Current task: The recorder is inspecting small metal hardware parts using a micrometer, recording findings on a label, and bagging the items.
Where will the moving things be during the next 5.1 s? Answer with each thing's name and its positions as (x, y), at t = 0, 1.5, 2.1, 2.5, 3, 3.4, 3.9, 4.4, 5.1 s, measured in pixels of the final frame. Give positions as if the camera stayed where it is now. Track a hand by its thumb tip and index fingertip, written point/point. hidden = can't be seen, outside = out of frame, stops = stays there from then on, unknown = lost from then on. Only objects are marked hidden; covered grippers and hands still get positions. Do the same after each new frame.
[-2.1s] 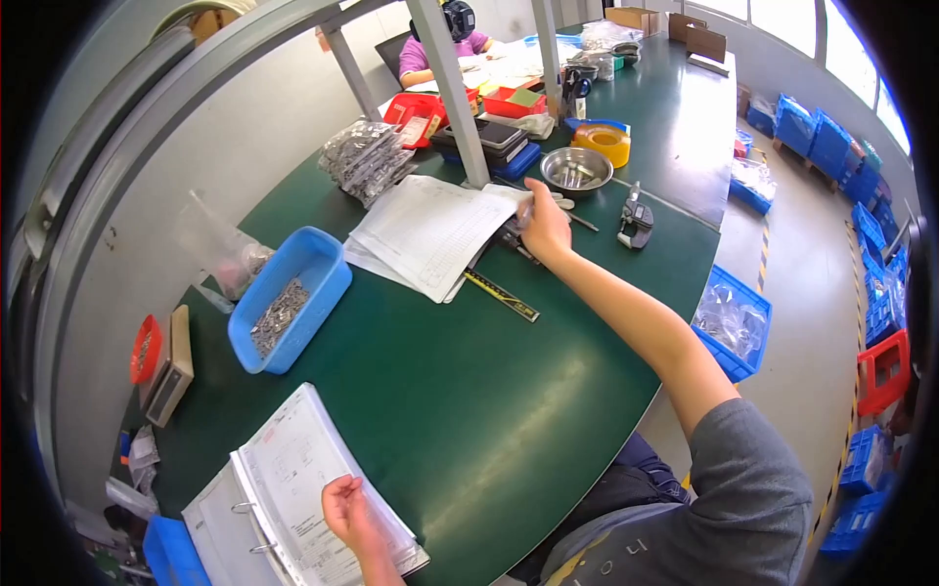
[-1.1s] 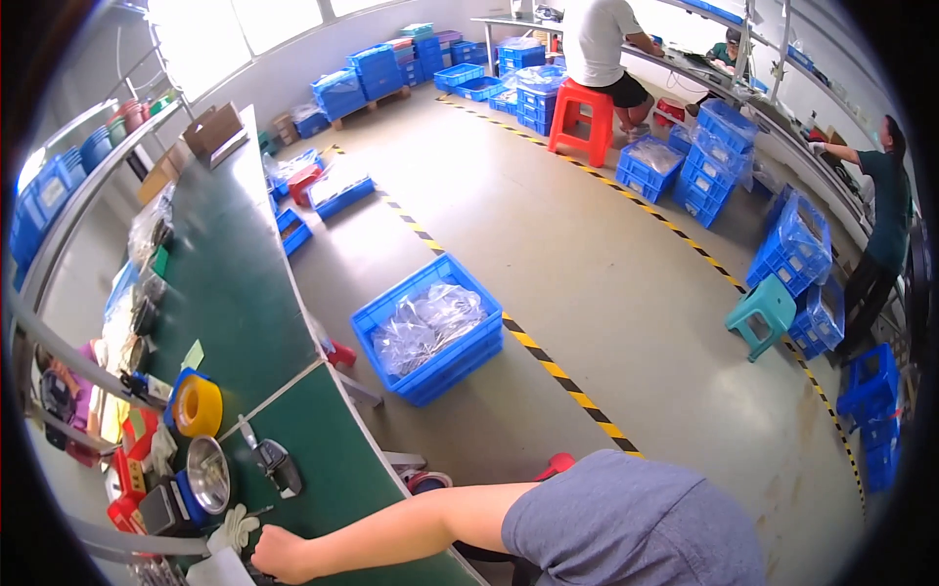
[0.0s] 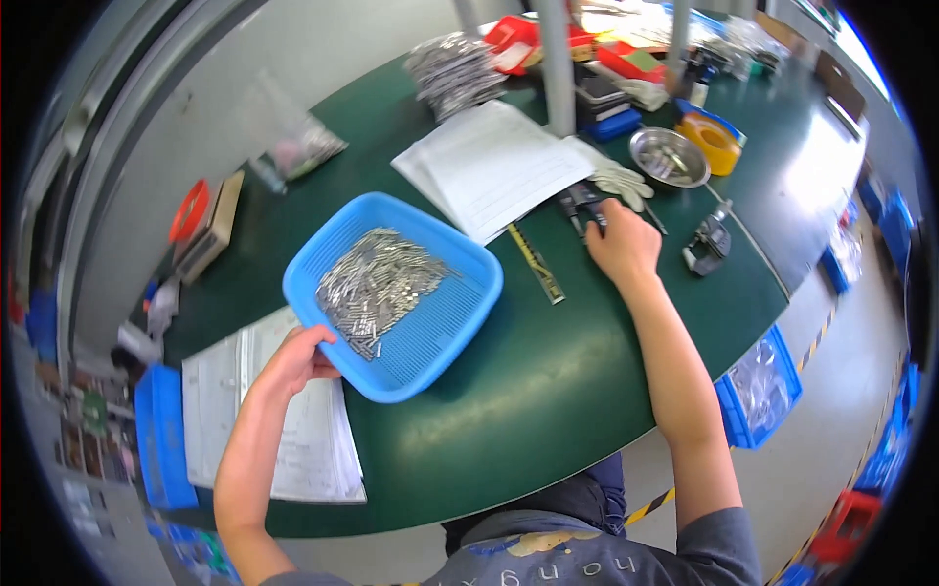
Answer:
blue plastic basket of metal pins: (392, 296) (372, 384) (368, 389) (371, 392) (371, 394) (375, 392) (422, 390) stops
left hand: (331, 334)/(341, 334) (337, 452)/(303, 390) (331, 463)/(287, 402) (329, 465)/(287, 403) (331, 466)/(287, 402) (333, 460)/(290, 399) (344, 406)/(339, 380) (412, 405)/(419, 396) (409, 399)/(413, 393)
right hand: (593, 224)/(605, 215) (533, 384)/(515, 317) (544, 393)/(526, 320) (543, 392)/(525, 320) (543, 390)/(529, 319) (540, 387)/(524, 317) (518, 362)/(502, 318) (514, 367)/(500, 323) (511, 328)/(502, 304)

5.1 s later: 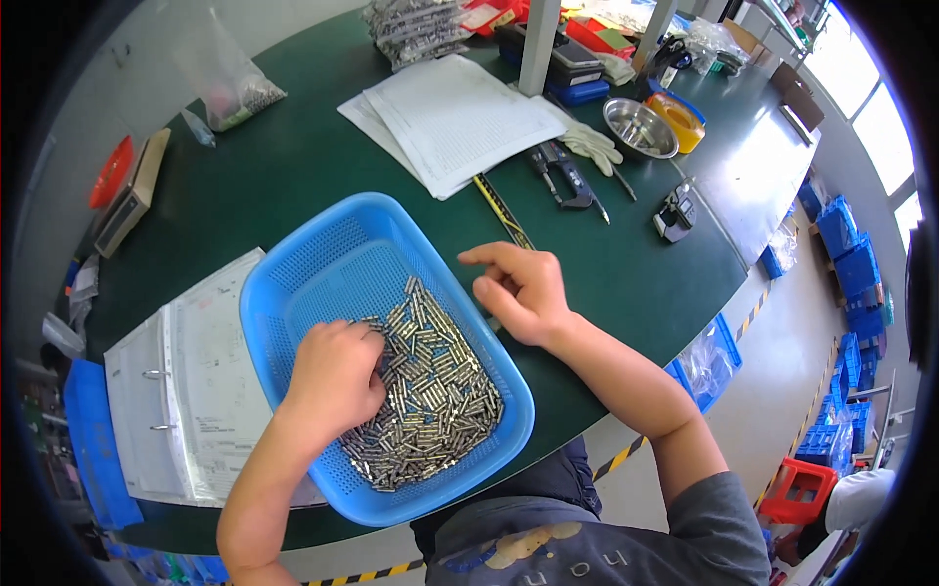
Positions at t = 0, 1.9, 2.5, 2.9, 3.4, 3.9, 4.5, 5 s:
gray digital micrometer: (675, 214) (591, 198) (416, 266) (412, 275) (406, 279) (403, 278) stops
small metal pin: hidden (332, 310) (350, 330) (371, 342) (371, 346) (367, 346) stops
left hand: (368, 373)/(373, 366) (342, 312)/(331, 292) (338, 335)/(336, 319) (356, 350)/(353, 336) (358, 352)/(355, 340) unknown
right hand: (487, 285)/(475, 259) (616, 154)/(548, 156) (431, 176)/(373, 241) (422, 184)/(370, 254) (420, 177)/(363, 260) (411, 178)/(363, 264) (400, 180)/(359, 269) (411, 180)/(355, 264)

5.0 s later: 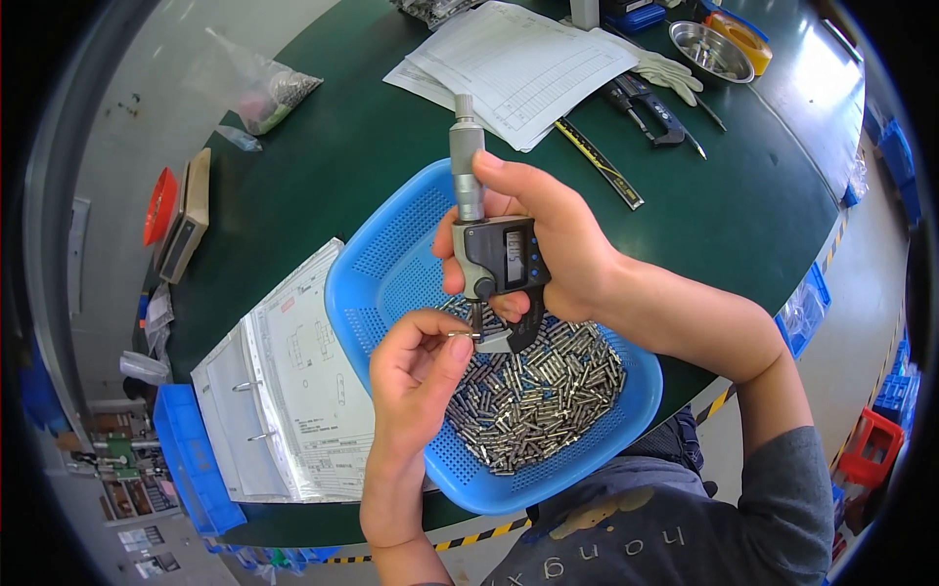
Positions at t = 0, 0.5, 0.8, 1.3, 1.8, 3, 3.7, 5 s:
gray digital micrometer: (494, 255) (489, 257) (497, 252) (494, 256) (496, 261) (513, 188) (515, 188) hidden
small metal pin: (465, 335) (458, 338) (443, 325) (466, 334) (470, 342) (340, 311) (352, 298) (351, 305)
left hand: (467, 341)/(464, 331) (456, 346)/(445, 329) (441, 337)/(436, 320) (464, 342)/(452, 327) (471, 348)/(457, 331) (325, 320)/(337, 296) (339, 308)/(346, 287) (335, 311)/(345, 293)
right hand: (492, 145)/(445, 249) (483, 149)/(442, 252) (500, 148)/(446, 243) (490, 158)/(447, 243) (470, 159)/(450, 260) (543, 119)/(465, 161) (539, 115)/(464, 147) unknown

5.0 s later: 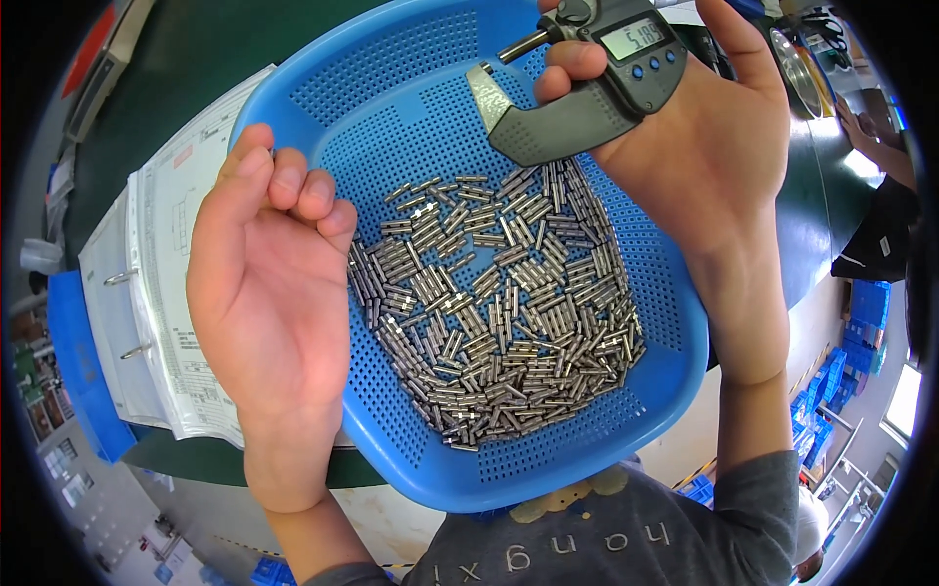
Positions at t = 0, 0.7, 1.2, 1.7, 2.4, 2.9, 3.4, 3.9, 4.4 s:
gray digital micrometer: hidden hidden hidden hidden (586, 61) (589, 57) (603, 54) (620, 58) (586, 110)
small metal pin: hidden hidden hidden hidden hidden hidden hidden (433, 241) (470, 252)
left hand: (240, 160)/(268, 129) (255, 159)/(270, 132) (243, 163)/(273, 130) (522, 317)/(506, 315) (433, 293)/(424, 275) (436, 290)/(440, 278) (427, 287)/(425, 280) (435, 255)/(433, 241) (452, 269)/(446, 236)

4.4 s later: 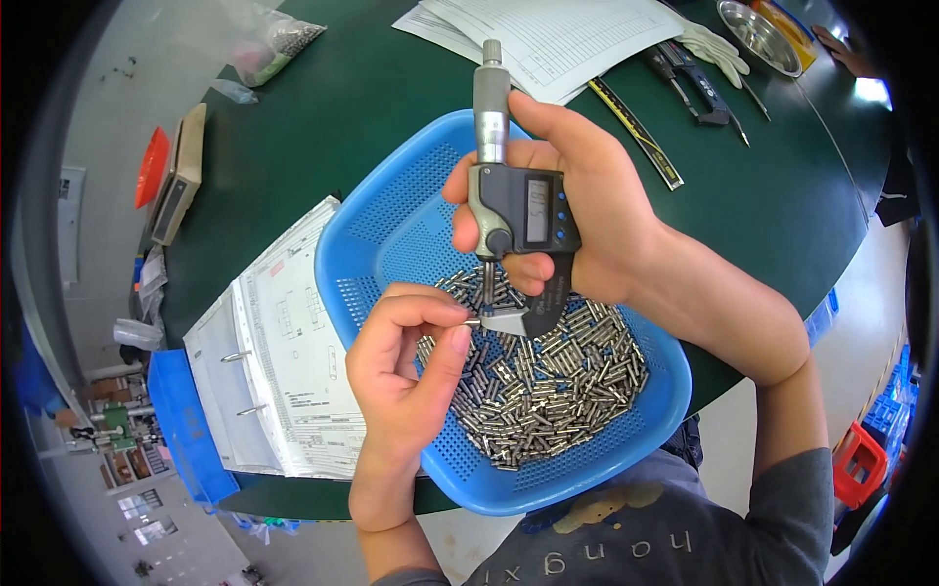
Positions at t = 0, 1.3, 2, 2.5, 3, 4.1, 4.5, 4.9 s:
blue plastic basket of metal pins: (499, 315) (499, 315) (499, 315) (499, 315) (499, 315) (500, 306) (418, 181) hidden
gray digital micrometer: (518, 209) (518, 223) (522, 224) (520, 227) (521, 261) (849, 208) (829, 176) hidden
small metal pin: (474, 321) (476, 319) (475, 315) (477, 321) (487, 350) hidden hidden hidden
left hand: (465, 334)/(454, 314) (476, 329)/(459, 295) (466, 327)/(467, 303) (484, 330)/(467, 305) (443, 332)/(436, 305) (576, 431)/(552, 412) (506, 347)/(486, 317) (554, 375)/(552, 328)
right hand: (523, 98)/(460, 191) (502, 98)/(453, 219) (512, 98)/(451, 213) (495, 108)/(450, 227) (480, 124)/(454, 273) (816, 123)/(804, 150) (767, 138)/(776, 158) (735, 111)/(747, 127)

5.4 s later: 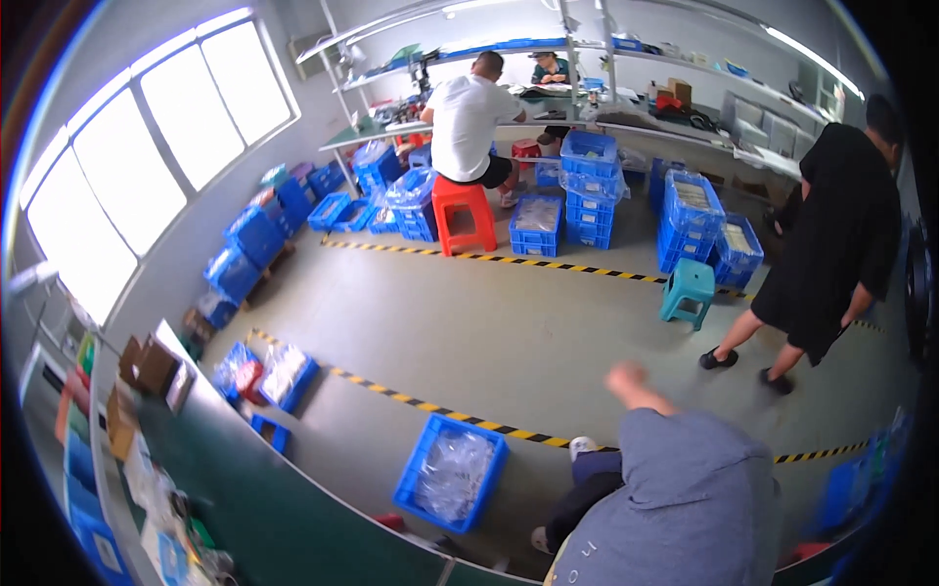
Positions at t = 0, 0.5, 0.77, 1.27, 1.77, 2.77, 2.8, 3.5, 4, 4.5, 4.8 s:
clear plastic bag with paper label: hidden hidden hidden hidden (172, 539) (172, 539) (172, 539) (204, 564) (163, 543) (326, 350) (384, 314)
left hand: outside (437, 481)/(425, 475) (429, 462)/(420, 460) (393, 436)/(390, 438) (413, 434)/(421, 441) (375, 468)/(379, 465) (387, 461)/(392, 458) (363, 343)/(361, 341) (344, 336)/(343, 333) (365, 320)/(378, 342) (395, 290)/(425, 316)
right hand: (611, 383)/(615, 384) (656, 410)/(658, 414) (638, 369)/(640, 375) (549, 358)/(554, 362) (466, 297)/(470, 298) (226, 450)/(231, 453) (216, 461)/(222, 465) (204, 566)/(217, 571) (171, 542)/(174, 547) (314, 410)/(315, 415) (381, 377)/(386, 383)

